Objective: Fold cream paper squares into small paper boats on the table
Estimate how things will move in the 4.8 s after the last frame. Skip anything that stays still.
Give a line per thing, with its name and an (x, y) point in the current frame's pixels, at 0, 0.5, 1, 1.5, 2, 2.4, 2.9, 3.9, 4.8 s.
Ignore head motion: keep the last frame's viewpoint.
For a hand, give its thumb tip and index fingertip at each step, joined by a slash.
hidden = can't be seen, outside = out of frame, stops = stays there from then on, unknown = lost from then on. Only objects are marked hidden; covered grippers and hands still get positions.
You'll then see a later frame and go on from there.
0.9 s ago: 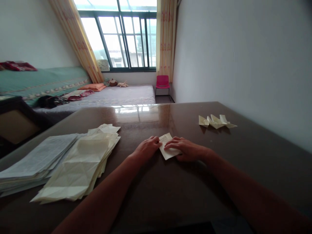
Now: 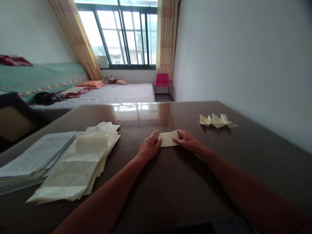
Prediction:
left hand: (161, 140)/(159, 132) (162, 142)/(165, 139) (165, 151)/(170, 146) (162, 153)/(166, 147) (161, 144)/(160, 138) (164, 145)/(165, 144) (163, 151)/(169, 150) (163, 153)/(167, 154) (166, 154)/(174, 149)
right hand: (173, 139)/(172, 135) (172, 139)/(170, 136) (174, 138)/(170, 133) (178, 152)/(172, 145) (177, 145)/(178, 143) (175, 144)/(174, 130) (179, 148)/(176, 148) (171, 143)/(176, 142) (176, 143)/(179, 140)

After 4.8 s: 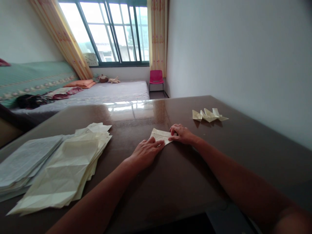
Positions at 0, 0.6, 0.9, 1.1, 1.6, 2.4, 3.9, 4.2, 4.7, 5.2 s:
folded cream paper sheet: (161, 136) (159, 138) (159, 138) (162, 144) (161, 143) (162, 143) (162, 142) (163, 142) (163, 143) (160, 145)
left hand: (159, 151)/(167, 146) (152, 146)/(158, 141) (154, 146)/(156, 145) (161, 155)/(163, 157) (160, 148)/(156, 148) (159, 147)/(160, 144) (164, 156)/(164, 148) (161, 152)/(164, 148) (157, 147)/(160, 147) (160, 156)/(158, 151)
right hand: (169, 139)/(172, 136) (168, 142)/(165, 142) (168, 139)/(165, 142) (168, 144)/(164, 146) (168, 146)/(165, 146) (169, 153)/(161, 149) (173, 151)/(171, 154) (170, 145)/(166, 146) (170, 149)/(164, 145) (168, 155)/(161, 150)

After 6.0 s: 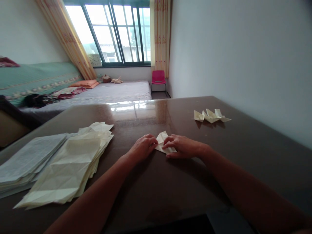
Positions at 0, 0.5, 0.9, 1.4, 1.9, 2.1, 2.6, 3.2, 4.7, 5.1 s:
folded cream paper sheet: (163, 143) (166, 143) (166, 142) (166, 151) (164, 152) (163, 152) (161, 153) stops
left hand: (157, 145)/(158, 145) (160, 149)/(159, 146) (160, 147)/(161, 146) (160, 147)/(163, 148) (165, 163)/(163, 152) (161, 167)/(163, 154) (154, 159)/(160, 155) (155, 153)/(154, 156) (153, 158)/(157, 160) (147, 159)/(150, 163)
right hand: (169, 159)/(162, 151) (166, 139)/(165, 131) (168, 135)/(164, 126) (168, 137)/(164, 137) (174, 145)/(173, 145) (175, 148)/(174, 147) (167, 160)/(161, 153) (166, 150)/(164, 151) (167, 146)/(166, 145) (166, 143)/(167, 143)

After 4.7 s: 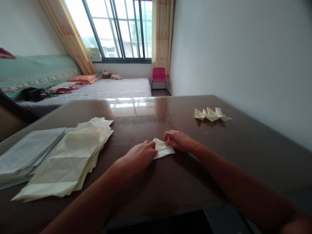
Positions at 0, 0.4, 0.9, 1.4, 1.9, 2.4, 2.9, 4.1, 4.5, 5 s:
folded cream paper sheet: (160, 150) (159, 150) (158, 151) (159, 137) (164, 128) (162, 137) (162, 137) (164, 137) stops
left hand: (152, 155)/(157, 156) (146, 155)/(149, 159) (151, 152)/(154, 140) (157, 142)/(154, 144) (156, 136)/(156, 125) (156, 141)/(154, 145) (155, 136)/(157, 135) (161, 147)/(165, 144) (161, 145)/(165, 143) (161, 140)/(166, 134)
right hand: (167, 143)/(166, 142) (166, 140)/(167, 140) (163, 149)/(165, 143) (166, 132)/(165, 129) (169, 130)/(168, 129) (170, 141)/(168, 142) (170, 137)/(170, 136) (177, 144)/(174, 144) (169, 140)/(170, 136) (167, 142)/(167, 141)

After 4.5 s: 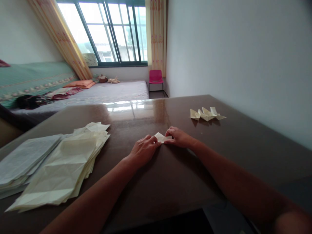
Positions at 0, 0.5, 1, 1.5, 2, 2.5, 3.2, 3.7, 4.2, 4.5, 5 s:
folded cream paper sheet: (161, 138) (161, 139) (162, 139) (160, 137) (159, 138) (159, 140) (163, 140) (160, 139) (160, 139) (161, 139) (157, 144)
left hand: (158, 147)/(162, 145) (158, 142)/(162, 136) (160, 143)/(166, 135) (162, 144)/(165, 143) (163, 146)/(167, 144) (165, 147)/(167, 145) (163, 143)/(166, 137) (162, 149)/(168, 145) (161, 149)/(171, 146) (157, 143)/(163, 140) (156, 149)/(156, 134)
right hand: (165, 142)/(167, 138) (163, 144)/(164, 143) (171, 144)/(170, 143) (171, 137)/(173, 139) (170, 143)/(172, 144) (169, 143)/(169, 144) (168, 141)/(169, 143) (170, 143)/(169, 140) (169, 143)/(170, 143) (167, 144)/(168, 143) (167, 147)/(166, 145)

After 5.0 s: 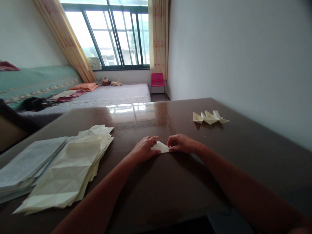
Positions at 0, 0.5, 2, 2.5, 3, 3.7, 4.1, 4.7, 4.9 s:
folded cream paper sheet: (160, 148) (159, 151) (160, 140) (164, 146) (163, 145) (163, 145) (162, 145) (165, 146) (166, 145)
left hand: (159, 152)/(159, 137) (163, 153)/(162, 145) (153, 141)/(156, 136) (159, 149)/(161, 149) (161, 147)/(163, 135) (160, 147)/(162, 136) (160, 148)/(163, 135) (162, 147)/(169, 147) (161, 148)/(166, 150)
right hand: (170, 151)/(169, 148) (170, 150)/(169, 148) (169, 139)/(171, 142) (168, 146)/(171, 145) (167, 150)/(170, 146) (173, 147)/(170, 145) (173, 148)/(173, 148) (174, 150)/(172, 148) (173, 149)/(169, 146)

